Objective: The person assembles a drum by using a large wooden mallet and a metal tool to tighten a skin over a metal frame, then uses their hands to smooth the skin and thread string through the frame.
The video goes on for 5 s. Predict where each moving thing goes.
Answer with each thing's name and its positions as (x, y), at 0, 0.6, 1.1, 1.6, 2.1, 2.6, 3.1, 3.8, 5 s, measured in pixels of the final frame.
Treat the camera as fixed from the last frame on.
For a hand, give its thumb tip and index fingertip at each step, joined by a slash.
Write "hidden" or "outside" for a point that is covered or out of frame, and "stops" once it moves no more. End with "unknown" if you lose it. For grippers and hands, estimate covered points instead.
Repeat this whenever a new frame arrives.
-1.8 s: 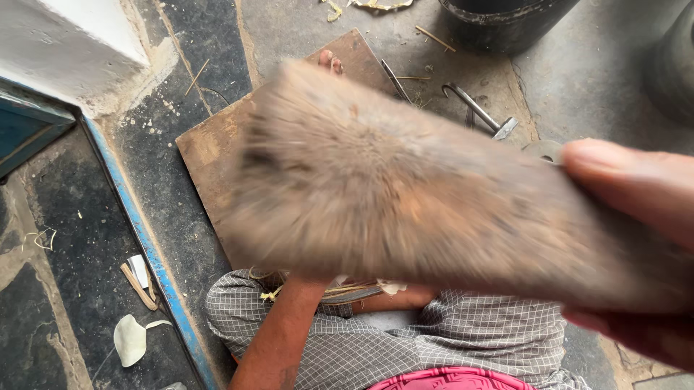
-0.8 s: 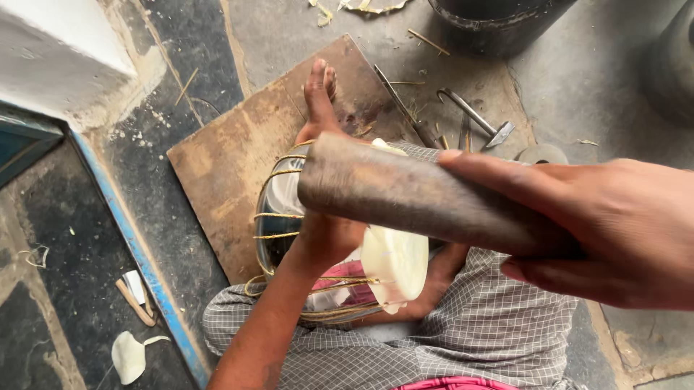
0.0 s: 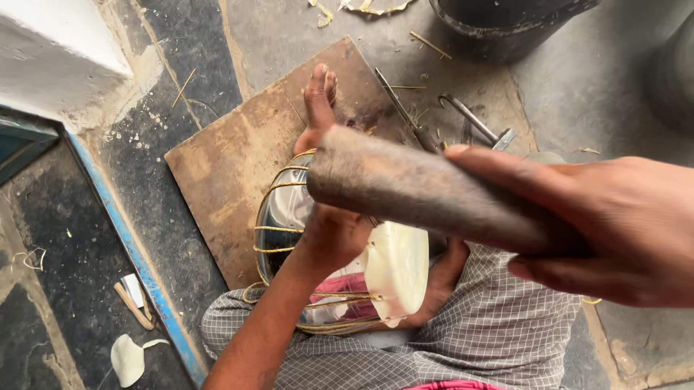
large wooden mallet: (455, 200) (453, 196) (501, 112) (489, 161) (436, 161) (438, 159) (512, 189) (492, 263) (524, 175)
thin metal punch: hidden hidden (386, 190) (308, 165) (242, 243) (352, 218) (392, 233) hidden (392, 214)
left hand: (386, 209)/(382, 194) (400, 207)/(393, 194) (403, 206)/(391, 200) (321, 180)/(322, 177) (233, 242)/(243, 238) (367, 240)/(356, 231) (407, 244)/(394, 235) (394, 238)/(402, 220) (410, 226)/(397, 219)
right hand: (516, 270)/(465, 149) (521, 262)/(473, 140) (541, 230)/(511, 85) (472, 182)/(468, 151) (412, 193)/(433, 143) (419, 190)/(443, 139) (523, 288)/(539, 149) (545, 343)/(503, 210) (543, 288)/(523, 150)

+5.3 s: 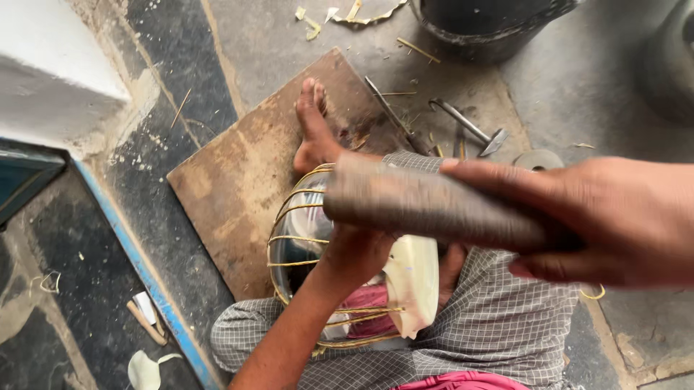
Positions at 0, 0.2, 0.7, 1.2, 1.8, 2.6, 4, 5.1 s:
large wooden mallet: (461, 213) (495, 172) (432, 171) (443, 182) (527, 252) (543, 246) (465, 231) (473, 201)
thin metal punch: (361, 198) (344, 191) (249, 251) (387, 246) (407, 256) hidden hidden hidden
left hand: (402, 224)/(400, 204) (342, 206)/(343, 203) (244, 249)/(254, 245) (398, 261)/(391, 253) (418, 258)/(408, 248) (408, 250)/(400, 237) (386, 239)/(391, 223) (376, 227)/(381, 213)
right hand: (522, 266)/(486, 179) (484, 203)/(475, 149) (419, 200)/(432, 144) (428, 190)/(440, 141) (568, 342)/(571, 187) (602, 325)/(591, 185) (530, 293)/(461, 190) (536, 278)/(481, 169)

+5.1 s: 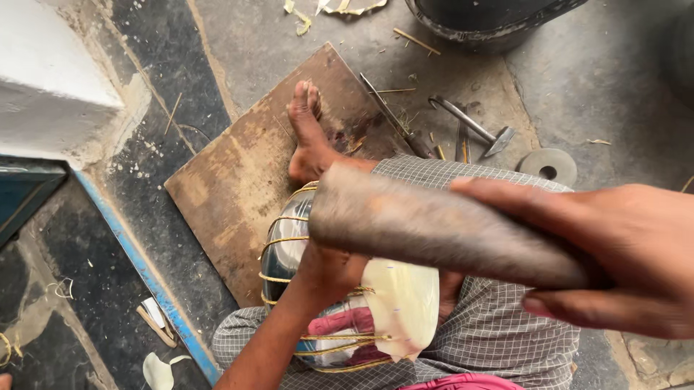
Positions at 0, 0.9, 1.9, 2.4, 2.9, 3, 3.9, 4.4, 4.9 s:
large wooden mallet: (461, 236) (459, 214) (463, 206) (390, 230) (379, 275) (383, 290) (474, 292) stops
thin metal punch: hidden hidden (229, 204) (253, 252) (339, 301) (363, 315) (327, 280) (337, 258) (322, 247)
steel drum with laced skin: (349, 276) (349, 276) (349, 276) (348, 264) (327, 302) (328, 311) (301, 268) (301, 268) (305, 273)
left hand: (372, 241)/(375, 227) (384, 240)/(384, 221) (239, 203)/(245, 204) (246, 251)/(257, 247) (339, 301)/(338, 298) (384, 323)/(373, 319) (350, 284)/(342, 277) (357, 270)/(351, 262) (340, 260)/(342, 248)
right hand: (533, 304)/(478, 184) (521, 290)/(471, 170) (440, 209)/(440, 170) (401, 242)/(412, 164) (401, 251)/(418, 164) (404, 251)/(423, 166) (631, 77)/(665, 47) outside (421, 334)/(389, 286)

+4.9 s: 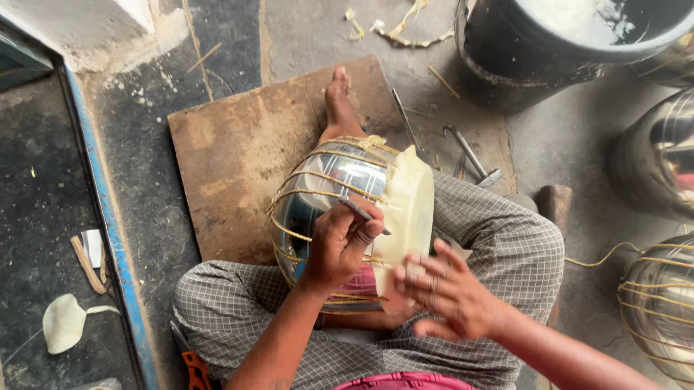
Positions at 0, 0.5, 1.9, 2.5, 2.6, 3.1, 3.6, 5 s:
large wooden mallet: (553, 217) (553, 217) (645, 278) (612, 337) (600, 337) (544, 343) (574, 324) (619, 271)
thin metal punch: (361, 212) (335, 211) (441, 245) (435, 247) (436, 251) hidden hidden hidden
steel drum with laced skin: (352, 224) (345, 228) (365, 240) stops
left hand: (381, 225)/(377, 220) (352, 219)/(351, 217) (447, 258)/(434, 243) (444, 259)/(433, 243) (445, 261)/(433, 247) (426, 253)/(431, 241) (427, 270)/(428, 258) (425, 246)/(417, 235)
right hand: (411, 330)/(394, 276) (423, 197)/(425, 187) (635, 289)/(614, 257) (582, 356)/(575, 274) (581, 364)/(584, 268) (543, 352)/(523, 260) (541, 354)/(518, 262) (570, 337)/(554, 216)

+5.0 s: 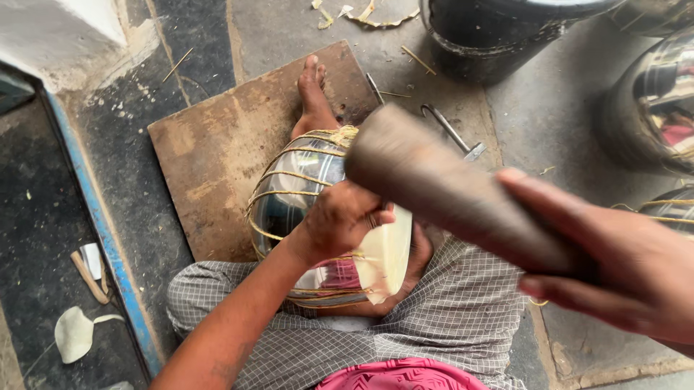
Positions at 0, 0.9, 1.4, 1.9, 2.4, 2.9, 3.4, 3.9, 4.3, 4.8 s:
large wooden mallet: (477, 206) (445, 216) (504, 159) (445, 203) (505, 144) (481, 188) (504, 118) (444, 177) (415, 153) (414, 155)
thin metal punch: hidden hidden (382, 191) (387, 188) (392, 184) (399, 182) (405, 180) (243, 147) (219, 217) (383, 253)
left hand: (392, 214)/(384, 205) (390, 217)/(394, 193) (397, 204)/(387, 197) (392, 209)/(394, 189) (403, 197)/(388, 190) (404, 193)/(401, 183) (409, 195)/(401, 182) (255, 155)/(259, 153) (214, 217)/(224, 216) (386, 259)/(376, 249)
right hand: (525, 286)/(505, 171) (517, 284)/(473, 191) (560, 250)/(557, 139) (516, 266)/(478, 170) (559, 227)/(546, 120) (527, 254)/(495, 156) (518, 250)/(480, 163) (428, 181)/(426, 159) (400, 182)/(406, 144) (398, 182)/(402, 139)

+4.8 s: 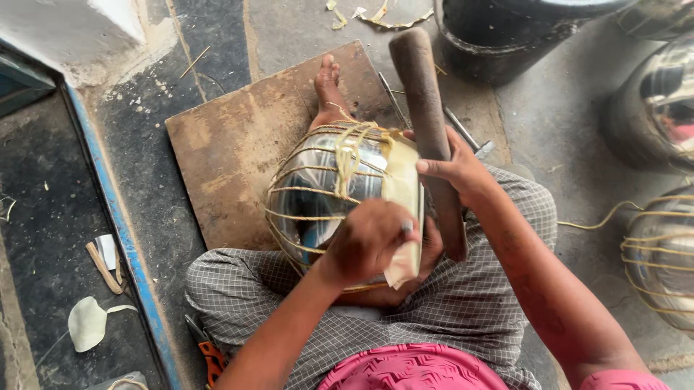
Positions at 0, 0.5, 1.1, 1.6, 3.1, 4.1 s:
large wooden mallet: (432, 141) (507, 174) (478, 217) (482, 220) (488, 187) (487, 168)
thin metal punch: (406, 227) (386, 208) hidden hidden (376, 200) (368, 182)
left hand: (409, 233)/(400, 224) (404, 217)/(394, 212) (403, 229)/(397, 218) (386, 211)/(384, 202) (393, 206)/(385, 202) (385, 191)/(375, 188)
right hand: (417, 165)/(419, 128) (490, 213)/(492, 157) (517, 316)/(525, 208) (515, 301)/(502, 184) (527, 264)/(516, 154) (533, 249)/(532, 138)

